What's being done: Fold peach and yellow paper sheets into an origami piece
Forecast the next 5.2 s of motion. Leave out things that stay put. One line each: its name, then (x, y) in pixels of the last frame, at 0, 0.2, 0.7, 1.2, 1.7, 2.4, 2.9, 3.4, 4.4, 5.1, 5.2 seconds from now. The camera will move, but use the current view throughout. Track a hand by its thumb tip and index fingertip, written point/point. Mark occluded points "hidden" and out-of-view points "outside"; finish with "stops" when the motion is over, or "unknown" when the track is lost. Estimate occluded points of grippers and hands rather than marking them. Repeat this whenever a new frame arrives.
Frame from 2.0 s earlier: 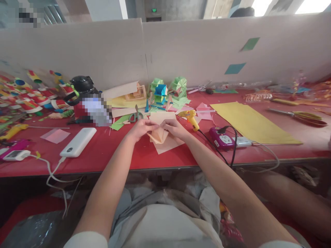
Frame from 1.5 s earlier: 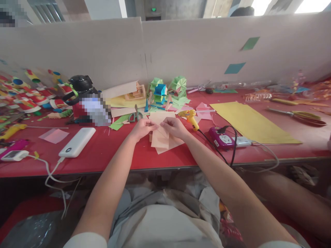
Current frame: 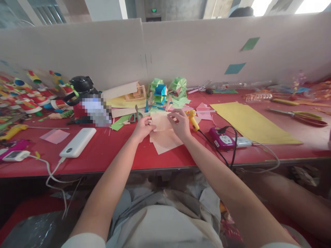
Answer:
left hand: (157, 127)/(155, 119) (156, 126)/(154, 119) (155, 125)/(154, 118) (156, 120)/(155, 121) (155, 124)/(157, 123) (154, 126)/(157, 122) (155, 127)/(158, 123) (162, 128)/(161, 125) (154, 120)/(156, 115) (156, 123)/(153, 118) (156, 122)/(152, 117)
right hand: (169, 117)/(167, 118) (168, 116)/(166, 117) (163, 122)/(162, 122) (162, 125)/(155, 123) (162, 123)/(162, 124) (159, 125)/(160, 125) (159, 126)/(160, 125) (159, 126)/(161, 125) (164, 121)/(164, 115) (163, 118)/(163, 120) (163, 118)/(164, 119)

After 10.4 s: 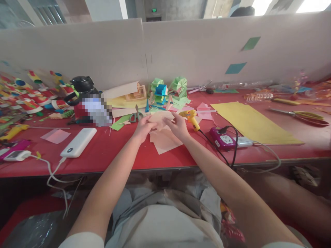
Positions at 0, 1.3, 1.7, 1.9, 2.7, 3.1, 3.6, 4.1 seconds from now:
creased peach origami paper: (160, 121) (157, 123) (156, 122) (158, 123) (160, 126) (161, 127) (162, 127) (161, 125)
left hand: (159, 122)/(158, 117) (157, 115)/(156, 118) (155, 115)/(152, 115) (159, 120)/(156, 119) (158, 119)/(157, 120) (159, 120)/(158, 119) (160, 123)/(158, 120) (156, 120)/(155, 117)
right hand: (163, 119)/(165, 119) (166, 124)/(160, 126) (163, 120)/(164, 118) (163, 121)/(164, 118) (162, 119)/(163, 122) (163, 119)/(164, 121) (163, 121)/(163, 120) (156, 129)/(157, 120)

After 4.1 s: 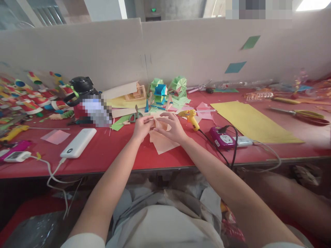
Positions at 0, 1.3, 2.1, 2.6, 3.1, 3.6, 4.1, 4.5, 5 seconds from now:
creased peach origami paper: (161, 125) (160, 124) (159, 124) (157, 122) (159, 117) (157, 121) stops
left hand: (155, 120)/(155, 117) (161, 123)/(159, 121) (157, 120)/(156, 119) (157, 117)/(154, 117) (155, 115)/(152, 113) (152, 114)/(150, 112) (153, 115)/(152, 112) (152, 114)/(150, 112) (155, 119)/(154, 116)
right hand: (156, 129)/(156, 120) (161, 122)/(161, 122) (159, 124)/(156, 123) (158, 125)/(154, 123) (162, 118)/(163, 113) (162, 119)/(163, 122) (164, 117)/(164, 123) (163, 118)/(163, 123) (163, 119)/(167, 125)

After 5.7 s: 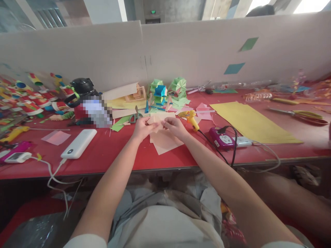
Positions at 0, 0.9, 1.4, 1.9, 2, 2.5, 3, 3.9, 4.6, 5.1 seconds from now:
creased peach origami paper: (158, 126) (157, 126) (157, 132) (158, 133) (158, 133) (159, 132) (156, 127) (160, 126) stops
left hand: (161, 124)/(158, 121) (159, 123)/(155, 121) (161, 127)/(159, 123) (160, 124)/(158, 127) (160, 124)/(158, 128) (161, 123)/(158, 127) (158, 122)/(153, 121) (159, 125)/(156, 119) (160, 125)/(157, 123) (161, 126)/(158, 124)
right hand: (161, 120)/(165, 127) (160, 121)/(166, 129) (160, 128)/(169, 132) (160, 125)/(161, 129) (160, 125)/(162, 129) (161, 124)/(165, 129) (159, 125)/(167, 128) (161, 123)/(160, 119) (162, 123)/(159, 118) (162, 122)/(164, 120)

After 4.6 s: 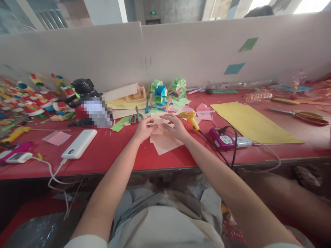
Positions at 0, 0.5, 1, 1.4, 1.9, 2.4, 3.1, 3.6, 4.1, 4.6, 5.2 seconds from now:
left hand: (160, 125)/(157, 124) (161, 126)/(158, 124) (162, 126)/(159, 126) (160, 125)/(156, 127) (159, 125)/(158, 123) (158, 123)/(158, 120) (156, 122)/(158, 122) (159, 123)/(152, 119) (160, 124)/(151, 118) (160, 125)/(152, 119) (160, 124)/(156, 121)
right hand: (162, 124)/(159, 119) (162, 122)/(164, 121) (161, 124)/(164, 126) (161, 124)/(162, 126) (162, 124)/(161, 122) (163, 123)/(160, 124) (162, 123)/(164, 122) (161, 124)/(164, 121) (161, 122)/(167, 129) (160, 123)/(168, 129) (159, 126)/(161, 128)

